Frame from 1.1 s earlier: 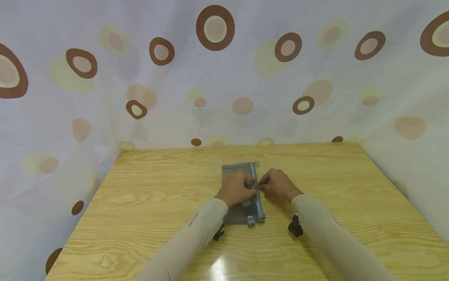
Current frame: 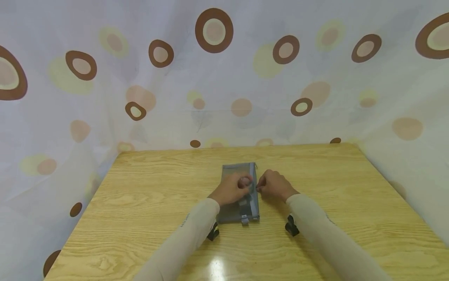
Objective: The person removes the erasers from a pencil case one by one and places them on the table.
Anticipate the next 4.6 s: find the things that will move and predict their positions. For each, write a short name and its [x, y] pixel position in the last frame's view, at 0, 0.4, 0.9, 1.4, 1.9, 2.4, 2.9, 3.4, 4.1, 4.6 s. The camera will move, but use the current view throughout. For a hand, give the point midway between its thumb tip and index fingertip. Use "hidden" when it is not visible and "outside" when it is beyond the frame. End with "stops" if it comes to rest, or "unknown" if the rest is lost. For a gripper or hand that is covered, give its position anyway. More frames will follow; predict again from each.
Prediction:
left hand: [255, 184] [254, 185] [255, 186] [253, 186] [254, 185] [251, 185] [249, 183] [250, 181] [244, 178] [234, 177]

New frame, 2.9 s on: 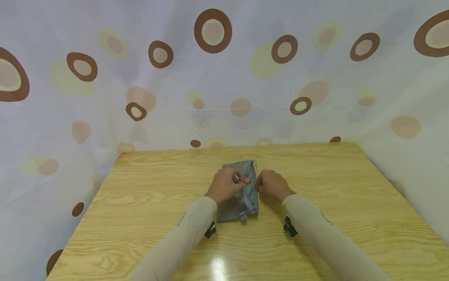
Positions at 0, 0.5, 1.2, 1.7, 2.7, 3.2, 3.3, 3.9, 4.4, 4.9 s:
left hand: [249, 182] [250, 180] [244, 177] [234, 176] [231, 187] [234, 183] [233, 184] [233, 181] [233, 187] [232, 188]

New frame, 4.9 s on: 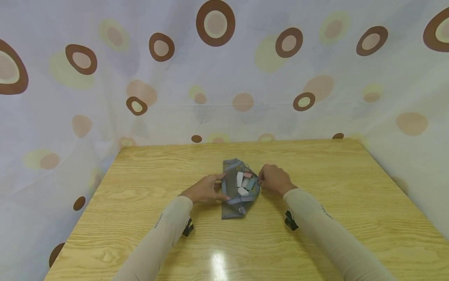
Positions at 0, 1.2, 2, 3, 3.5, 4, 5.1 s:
right hand: [263, 183] [261, 180] [253, 174] [251, 175] stops

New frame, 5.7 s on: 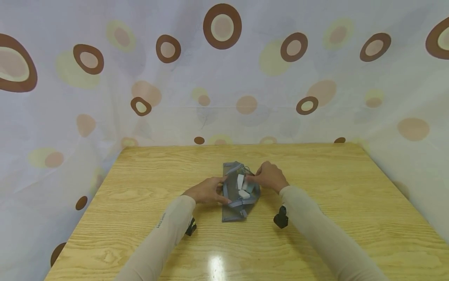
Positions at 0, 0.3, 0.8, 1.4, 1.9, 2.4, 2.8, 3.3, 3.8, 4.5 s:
pink eraser: [248, 178] [249, 178] [250, 177] [254, 171] [265, 162] [281, 158] [291, 160] [300, 167] [301, 170] [301, 172]
right hand: [256, 182] [255, 181] [256, 178] [261, 174] [271, 164] [287, 160] [297, 163] [302, 169] [303, 173] [305, 176]

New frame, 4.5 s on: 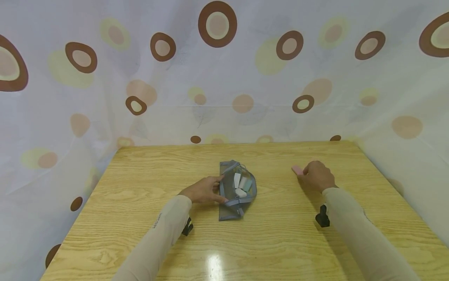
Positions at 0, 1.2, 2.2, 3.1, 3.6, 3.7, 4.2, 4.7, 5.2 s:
right hand: [302, 175] [295, 166] [269, 166] [253, 183] [247, 191] stops

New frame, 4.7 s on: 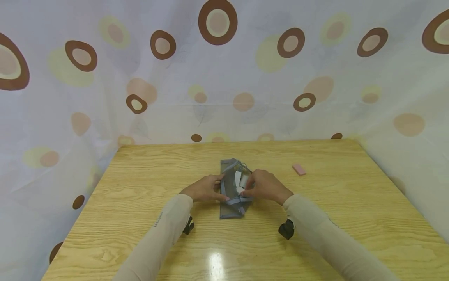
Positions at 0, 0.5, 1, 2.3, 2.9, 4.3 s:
white eraser: [240, 190] [240, 190] [240, 190] [243, 188] [244, 181] [280, 163]
right hand: [249, 193] [248, 192] [249, 193] [251, 187] [254, 183] [287, 164]

